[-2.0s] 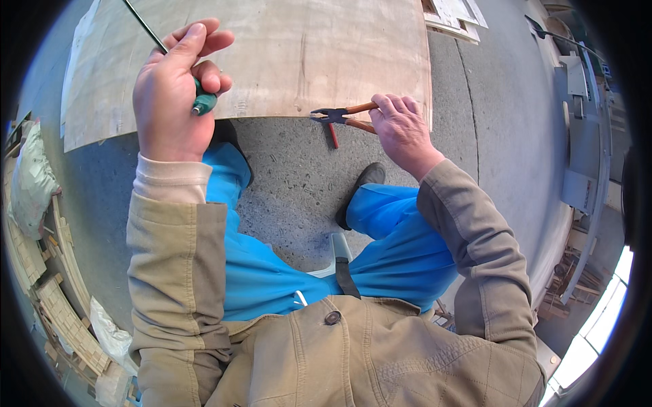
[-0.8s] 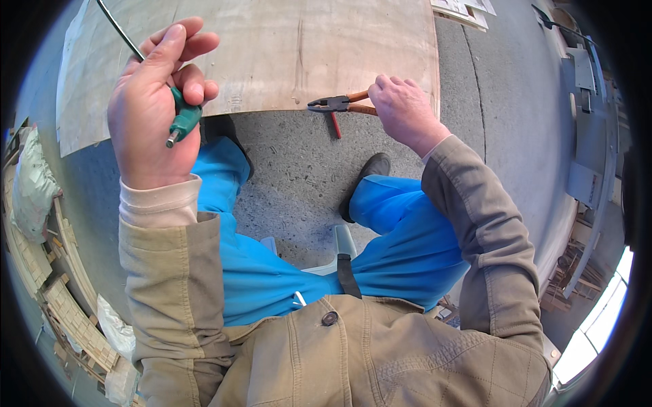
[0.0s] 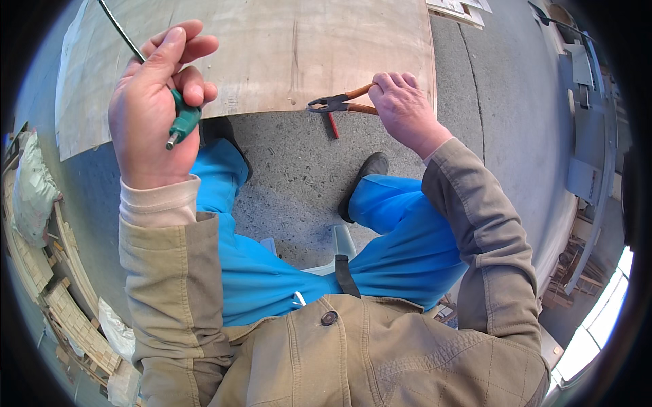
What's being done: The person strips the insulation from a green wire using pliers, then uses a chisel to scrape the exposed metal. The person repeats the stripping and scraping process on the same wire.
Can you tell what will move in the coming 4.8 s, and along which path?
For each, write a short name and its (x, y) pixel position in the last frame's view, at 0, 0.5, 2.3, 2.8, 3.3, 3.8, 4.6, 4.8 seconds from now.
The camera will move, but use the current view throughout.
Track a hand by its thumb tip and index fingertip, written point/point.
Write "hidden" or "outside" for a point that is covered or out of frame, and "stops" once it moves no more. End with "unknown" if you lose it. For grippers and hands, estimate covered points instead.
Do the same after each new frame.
orange-handled pliers: (340, 102) (342, 110) (326, 133) (322, 134) (319, 132) stops
left hand: (169, 33)/(193, 31) (174, 31)/(197, 28) (166, 37)/(187, 29) (175, 33)/(198, 27) (175, 34)/(197, 28) (176, 34)/(201, 29) stops
right hand: (377, 100)/(378, 95) (378, 118)/(381, 115) (359, 189)/(340, 171) (355, 192)/(332, 170) (346, 192)/(326, 168) (337, 194)/(323, 170) stops

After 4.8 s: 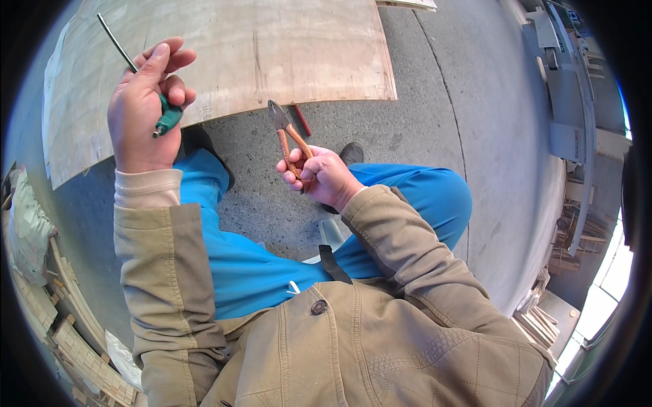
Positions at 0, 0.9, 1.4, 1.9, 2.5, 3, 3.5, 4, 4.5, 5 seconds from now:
orange-handled pliers: (283, 123) (283, 125) (282, 125) (280, 126) (289, 121) (291, 95) (294, 96) (291, 74) (286, 93) (283, 110)
right hand: (306, 177)/(294, 158) (302, 177)/(291, 160) (296, 176)/(295, 161) (307, 188)/(286, 163) (316, 182)/(296, 160) (310, 138)/(313, 96) (307, 140)/(310, 102) (309, 131)/(310, 86) (304, 137)/(297, 99) (305, 147)/(296, 109)

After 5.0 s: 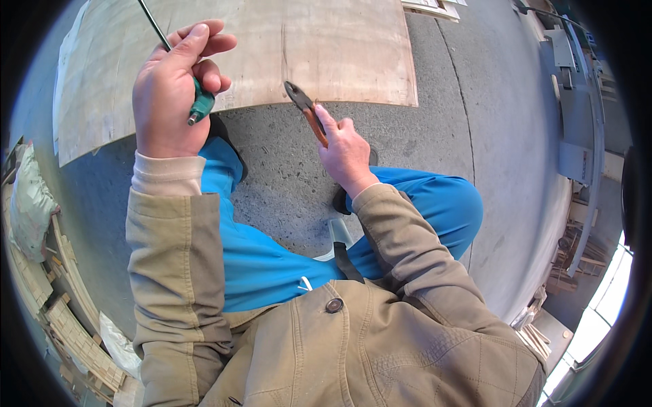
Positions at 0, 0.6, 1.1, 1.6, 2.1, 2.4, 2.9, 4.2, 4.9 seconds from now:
orange-handled pliers: (307, 106) (315, 75) (334, 68) (310, 107) (326, 86) (354, 97) (372, 123) (316, 125) (303, 126)
green-handled screwdriver: (203, 103) (205, 104) (201, 106) (201, 106) (201, 107) (211, 107) (284, 146) (281, 143) (235, 118)
left hand: (198, 29)/(217, 28) (199, 28)/(217, 27) (196, 30)/(215, 29) (195, 27)/(214, 23) (193, 31)/(214, 28) (212, 36)/(223, 36) (280, 120)/(282, 115) (271, 107)/(278, 106) (235, 42)/(252, 42)
right hand: (325, 145)/(319, 106) (326, 127)/(333, 86) (329, 123)/(357, 87) (321, 139)/(331, 104) (327, 135)/(346, 101) (341, 140)/(347, 124) (357, 175)/(357, 159) (333, 175)/(311, 156) (318, 172)/(299, 156)

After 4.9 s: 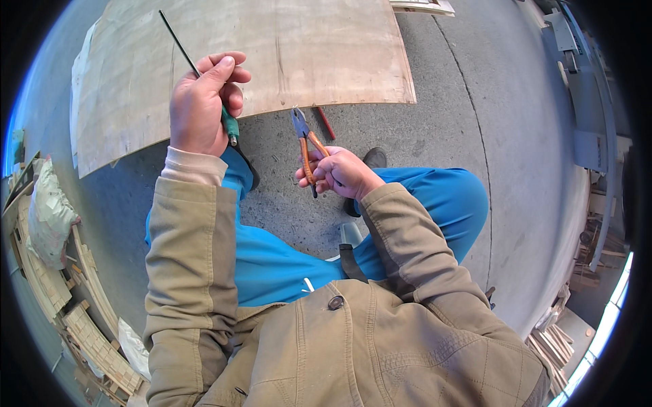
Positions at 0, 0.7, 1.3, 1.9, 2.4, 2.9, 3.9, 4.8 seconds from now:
orange-handled pliers: (304, 131) (302, 133) (302, 133) (311, 120) (309, 125) (309, 126) (312, 126) (315, 124)
green-handled screwdriver: (230, 125) (232, 125) (238, 129) (232, 135) (244, 140) (244, 141) (247, 144) hidden
left hand: (224, 59)/(240, 58) (228, 57)/(244, 57) (237, 56)/(251, 56) (231, 54)/(246, 55) (251, 59)/(262, 61) (250, 59)/(263, 60) (255, 62)/(267, 64) unknown
right hand: (319, 174)/(302, 161) (315, 174)/(305, 163) (306, 171)/(306, 169) (324, 157)/(308, 147) (323, 167)/(306, 150) (325, 167)/(307, 150) (329, 165)/(314, 150) (335, 157)/(322, 150)

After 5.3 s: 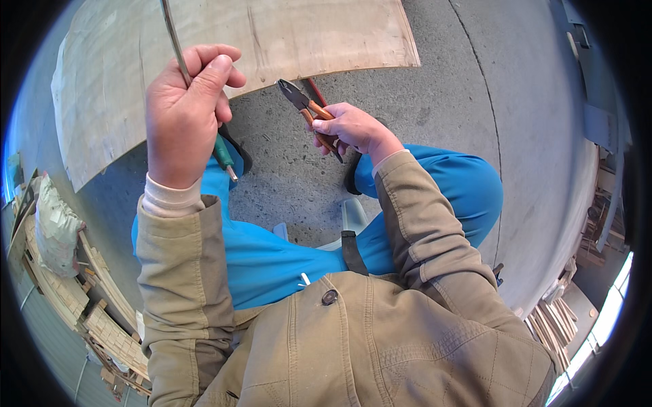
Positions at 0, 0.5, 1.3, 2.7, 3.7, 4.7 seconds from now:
orange-handled pliers: (303, 103) (299, 103) (297, 104) (290, 108) (285, 110) (297, 108)
green-handled screwdriver: hidden (222, 153) (220, 155) (220, 159) (232, 155) (216, 166)
right hand: (313, 123)/(315, 131) (308, 127)/(302, 133) (304, 130)/(300, 138) (305, 135)/(287, 142) (294, 125)/(281, 144) (318, 148)/(296, 138)

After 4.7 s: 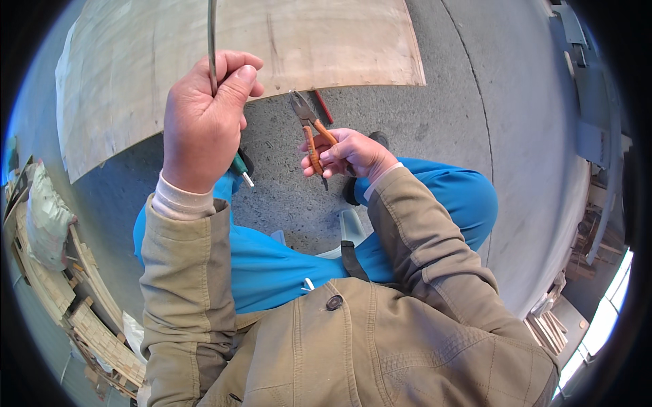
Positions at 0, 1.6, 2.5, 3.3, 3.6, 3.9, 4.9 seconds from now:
left hand: (248, 66)/(257, 65) (258, 71)/(264, 69) (262, 77)/(267, 72) unknown
right hand: (326, 157)/(305, 146) (315, 137)/(317, 140) (319, 141)/(324, 143) (317, 132)/(316, 144) (310, 135)/(308, 145) stops

